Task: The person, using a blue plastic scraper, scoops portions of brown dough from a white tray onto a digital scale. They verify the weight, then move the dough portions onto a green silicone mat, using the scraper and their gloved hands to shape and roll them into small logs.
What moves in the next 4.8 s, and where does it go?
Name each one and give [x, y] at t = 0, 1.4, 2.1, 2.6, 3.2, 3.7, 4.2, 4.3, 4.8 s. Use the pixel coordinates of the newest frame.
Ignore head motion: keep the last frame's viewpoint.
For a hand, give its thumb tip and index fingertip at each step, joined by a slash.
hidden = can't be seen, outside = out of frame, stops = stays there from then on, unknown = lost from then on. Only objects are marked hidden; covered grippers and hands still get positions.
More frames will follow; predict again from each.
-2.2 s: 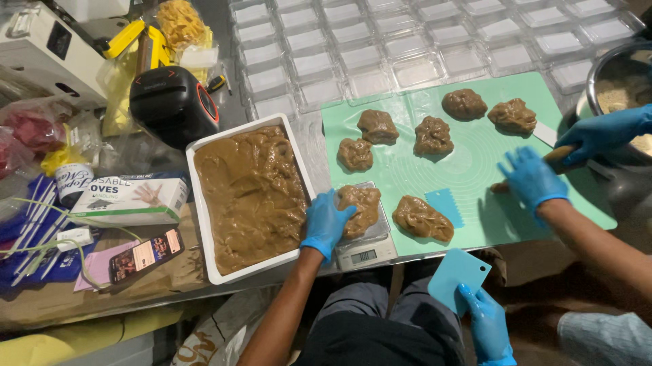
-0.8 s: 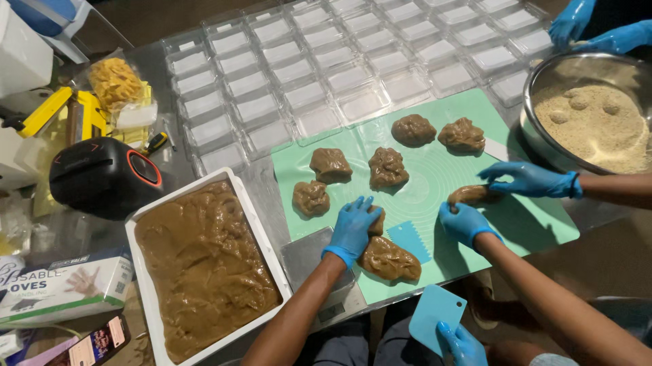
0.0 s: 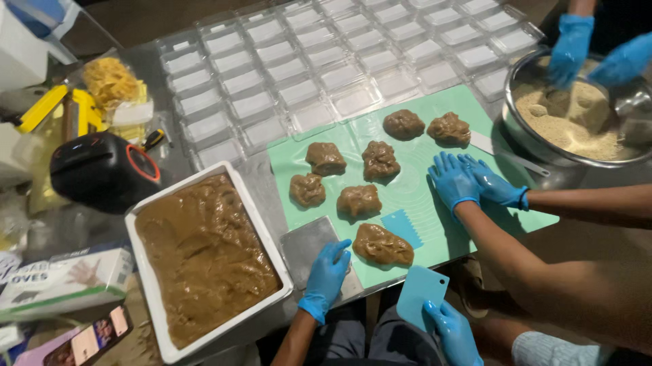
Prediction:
blue plastic scraper: [422, 297] [438, 317] [435, 316] [425, 306] [414, 296] [355, 288] [239, 252] [235, 250] [205, 276]
brown dough portion: [383, 245] [412, 197] [411, 215] stops
left hand: [348, 253]/[350, 242] [413, 198]/[404, 195] [404, 253]/[382, 231] [405, 278]/[397, 251] [358, 295]/[363, 286] [126, 353]/[124, 337] [152, 316]/[137, 306] [151, 315]/[135, 305] [159, 316]/[139, 299]
right hand: [431, 304]/[423, 304] [449, 321]/[444, 318] [442, 321]/[440, 318] [433, 316]/[430, 314] [413, 300]/[411, 299] [360, 308]/[358, 298] [250, 259]/[254, 254] [244, 256]/[251, 250] [219, 277]/[222, 278]

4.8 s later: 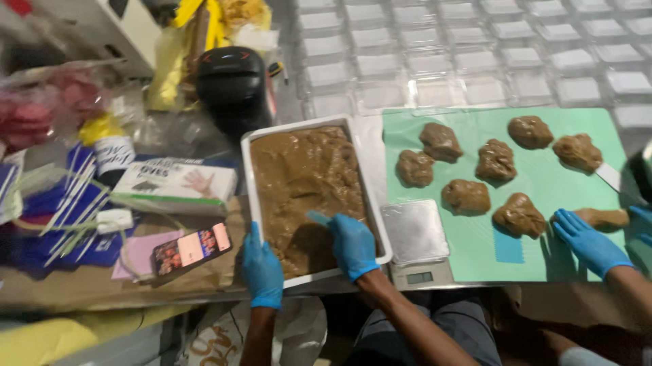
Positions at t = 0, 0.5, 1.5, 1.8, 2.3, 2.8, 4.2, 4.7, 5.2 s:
blue plastic scraper: [320, 220] [370, 239] [314, 176] [295, 189] [265, 230] [341, 187] [318, 208] [488, 113] [462, 205]
brown dough portion: hidden hidden hidden hidden [285, 211] [310, 204] [300, 217] [464, 142] [436, 225]
left hand: [265, 243]/[252, 222] [266, 240]/[257, 221] [272, 247]/[265, 226] [275, 244]/[263, 225] [273, 241]/[260, 225] [274, 239]/[257, 222] [288, 219]/[285, 201] [488, 168]/[447, 125] [430, 220]/[424, 217]
right hand: [333, 224]/[334, 226] [377, 242]/[378, 239] [321, 185]/[322, 180] [299, 198]/[301, 198] [293, 234]/[293, 232] [350, 195]/[354, 192] [301, 228]/[297, 219] [477, 148]/[466, 135] [473, 224]/[467, 213]

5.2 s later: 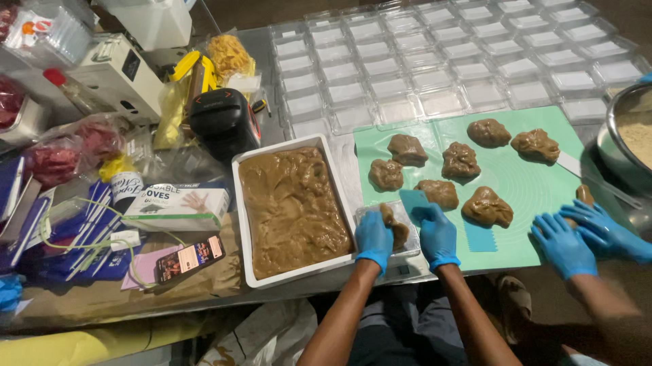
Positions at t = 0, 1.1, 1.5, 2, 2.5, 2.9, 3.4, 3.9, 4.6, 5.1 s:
blue plastic scraper: [415, 204] [426, 216] [313, 206] [271, 208] [260, 198] [258, 207] [246, 173] [379, 124] [408, 213] [458, 237]
small brown dough scoop: hidden hidden hidden hidden hidden [243, 209] [225, 173] [361, 143] [396, 223] hidden
left hand: [388, 221]/[384, 220] [346, 212]/[336, 200] [243, 218]/[237, 208] [225, 217]/[221, 205] [235, 218]/[230, 208] [234, 215]/[228, 205] [217, 180]/[208, 164] [356, 157]/[340, 129] [389, 226]/[385, 217] [357, 226]/[356, 212]
right hand: [426, 221]/[420, 212] [428, 222]/[429, 221] [318, 211]/[319, 208] [280, 215]/[281, 211] [259, 203]/[267, 202] [255, 218]/[255, 215] [241, 187]/[237, 179] [383, 148]/[376, 142] [421, 223]/[416, 212] [462, 246]/[455, 237]

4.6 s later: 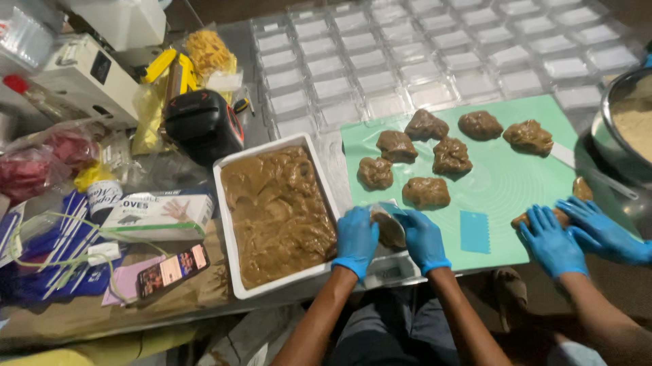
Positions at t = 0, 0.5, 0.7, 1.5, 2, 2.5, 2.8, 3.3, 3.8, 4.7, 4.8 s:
blue plastic scraper: [391, 210] [442, 232] [440, 240] [414, 238] [389, 232] [371, 215] [363, 211] [385, 224] [442, 243] [446, 257] [444, 259]
brown dough portion: [388, 230] [388, 230] [388, 230] [388, 230] [372, 222] [385, 218] [381, 227] stops
small brown dough piece: hidden hidden hidden hidden hidden hidden hidden [312, 215] [335, 202] [379, 170] [374, 174]
left hand: [374, 225]/[369, 215] [339, 227]/[338, 213] [328, 225]/[327, 212] [365, 228]/[346, 204] [375, 230]/[360, 220] [361, 232]/[359, 223] [360, 229]/[358, 224] [304, 216]/[319, 204] [337, 205]/[341, 198] [380, 179]/[372, 172] [377, 181]/[369, 176]
right hand: [404, 220]/[399, 209] [446, 241]/[439, 232] [448, 252]/[444, 245] [415, 246]/[420, 246] [392, 245]/[395, 245] [376, 228]/[379, 229] [369, 227]/[373, 229] [389, 230]/[389, 231] [445, 247]/[450, 253] [449, 261]/[455, 267] [449, 261]/[455, 267]

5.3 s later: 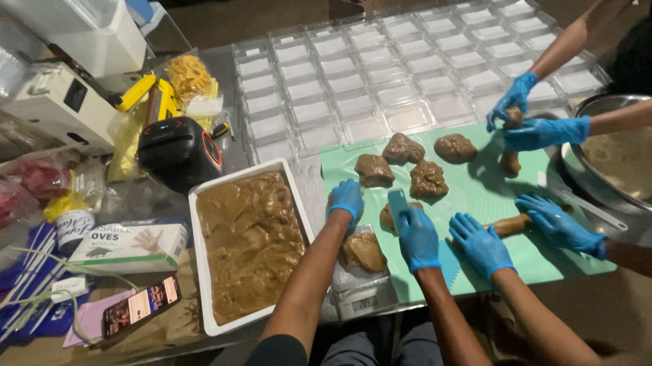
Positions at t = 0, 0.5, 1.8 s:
blue plastic scraper: [398, 208] [412, 223] [418, 272]
left hand: [360, 195]/[357, 190] [354, 185]/[352, 175] [329, 216]/[329, 217]
right hand: [404, 219]/[404, 218] [416, 233]/[416, 232] [423, 279]/[426, 278]

